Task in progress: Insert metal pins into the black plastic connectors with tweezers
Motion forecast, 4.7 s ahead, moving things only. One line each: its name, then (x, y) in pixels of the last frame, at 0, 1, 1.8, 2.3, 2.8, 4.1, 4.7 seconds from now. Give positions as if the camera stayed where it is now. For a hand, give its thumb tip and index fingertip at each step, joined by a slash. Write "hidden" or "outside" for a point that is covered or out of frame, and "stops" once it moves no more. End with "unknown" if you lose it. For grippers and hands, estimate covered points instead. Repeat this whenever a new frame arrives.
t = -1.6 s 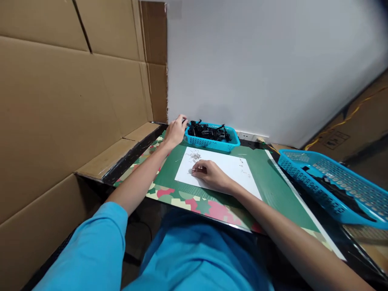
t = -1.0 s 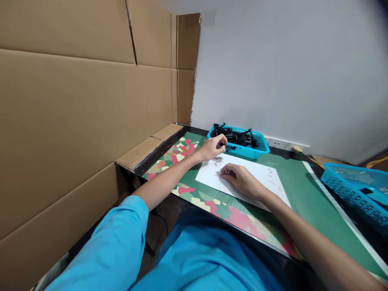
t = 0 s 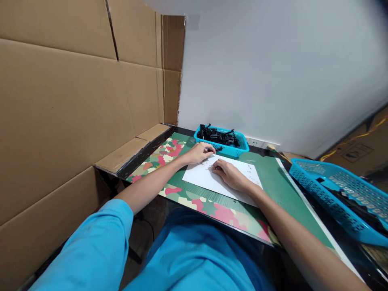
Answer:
black plastic connector: (215, 150) (222, 159) (220, 162) (221, 162) (218, 163) (227, 161) (227, 167)
small metal pin: hidden (229, 158) (223, 165) (224, 166) hidden hidden (237, 160)
left hand: (213, 153)/(216, 154) (223, 147)/(222, 154) (223, 150)/(220, 157) (224, 152)/(222, 158) (223, 154)/(221, 160) (223, 162)/(226, 159) (225, 166)/(227, 167)
right hand: (215, 169)/(215, 171) (230, 160)/(230, 161) (224, 166)/(222, 165) (225, 168)/(224, 169) (221, 171)/(221, 172) (232, 166)/(230, 163) (242, 160)/(237, 161)

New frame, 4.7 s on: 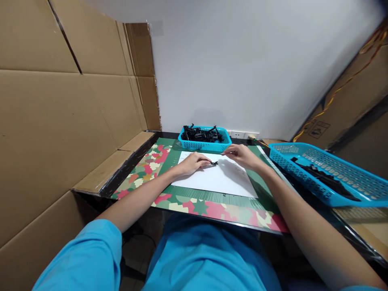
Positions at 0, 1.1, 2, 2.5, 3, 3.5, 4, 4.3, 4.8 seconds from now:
black plastic connector: (213, 163) (214, 164) (214, 164) (210, 150) (201, 145) (207, 147) (212, 157) (215, 154) (217, 150)
left hand: (211, 163)/(213, 163) (212, 166)/(213, 166) (210, 166)/(211, 169) (207, 151)/(209, 149) (203, 145)/(200, 146) (205, 149)/(203, 150) (213, 159)/(213, 160) (215, 157)/(215, 161) (213, 153)/(214, 155)
right hand: (226, 154)/(222, 156) (219, 153)/(225, 157) (216, 156)/(221, 159) (237, 149)/(236, 152) (236, 168)/(237, 167) (235, 167)/(238, 168) (217, 155)/(218, 159) (214, 155)/(216, 158) (216, 154)/(214, 154)

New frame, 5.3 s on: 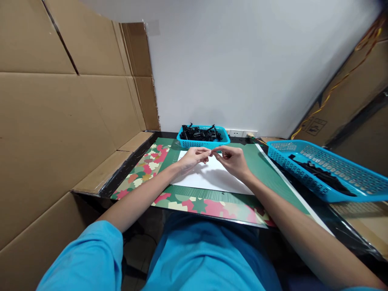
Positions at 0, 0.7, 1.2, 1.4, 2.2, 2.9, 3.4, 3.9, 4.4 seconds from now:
black plastic connector: (213, 151) (215, 146) (211, 147) stops
left hand: (212, 152)/(213, 154) (211, 152)/(213, 154) (212, 151)/(211, 152) (213, 151)/(212, 152) (213, 151)/(212, 144) stops

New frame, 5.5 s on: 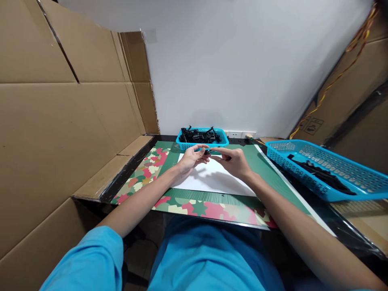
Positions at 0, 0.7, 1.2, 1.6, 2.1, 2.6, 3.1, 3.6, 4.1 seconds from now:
black plastic connector: (207, 151) (209, 158) (216, 165) stops
left hand: (206, 148)/(208, 147) (213, 161)/(211, 157) (213, 166)/(211, 164) (214, 168)/(212, 166) (213, 169)/(213, 169) (213, 169)/(212, 170) (213, 169)/(213, 169) (213, 169)/(213, 170) (211, 165)/(211, 164)
right hand: (214, 156)/(211, 149) (216, 160)/(212, 160) (225, 147)/(220, 148) (219, 149)/(222, 154) (207, 154)/(215, 158) (209, 153)/(215, 157) (208, 154)/(215, 159) (208, 156)/(216, 160) (212, 152)/(216, 155)

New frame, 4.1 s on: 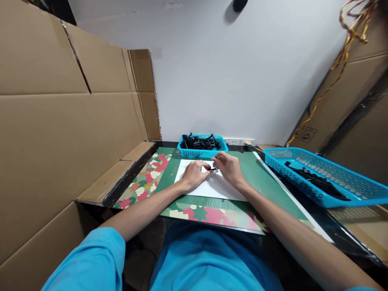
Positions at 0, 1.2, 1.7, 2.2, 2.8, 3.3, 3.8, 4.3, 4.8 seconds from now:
black plastic connector: (213, 169) (282, 149) hidden hidden hidden hidden hidden hidden hidden
black plastic connector: hidden hidden hidden (191, 136) (200, 143) (215, 168) (216, 165) (215, 165) (216, 159)
left hand: (212, 170)/(211, 169) (185, 147)/(189, 145) (188, 141)/(186, 138) (190, 142)/(191, 139) (201, 145)/(201, 142) (216, 171)/(213, 166) (218, 170)/(219, 165) (218, 169)/(216, 164) (216, 166)/(213, 162)
right hand: (213, 157)/(216, 160) (279, 151)/(280, 150) (248, 154)/(246, 153) (237, 163)/(234, 164) (236, 173)/(236, 174) (233, 167)/(234, 170) (223, 166)/(218, 161) (221, 167)/(217, 160) (219, 165)/(216, 166)

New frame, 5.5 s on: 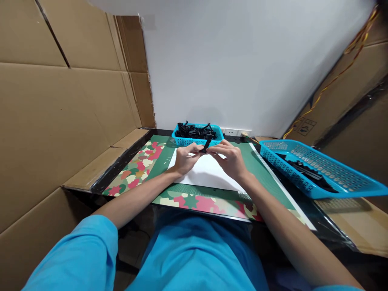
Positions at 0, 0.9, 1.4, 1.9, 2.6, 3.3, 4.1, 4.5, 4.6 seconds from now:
black plastic connector: (207, 145) (207, 145) (208, 147) (205, 150) (208, 155) (209, 160) stops
left hand: (205, 152)/(203, 149) (203, 153)/(202, 149) (203, 155)/(202, 152) (208, 154)/(203, 152) (209, 159)/(209, 155) (208, 163)/(208, 161) (208, 163)/(207, 164) stops
right hand: (211, 152)/(204, 153) (212, 152)/(206, 154) (208, 151)/(206, 154) (213, 151)/(208, 152) (214, 155)/(209, 159) (220, 150)/(212, 149) (207, 149)/(210, 153) stops

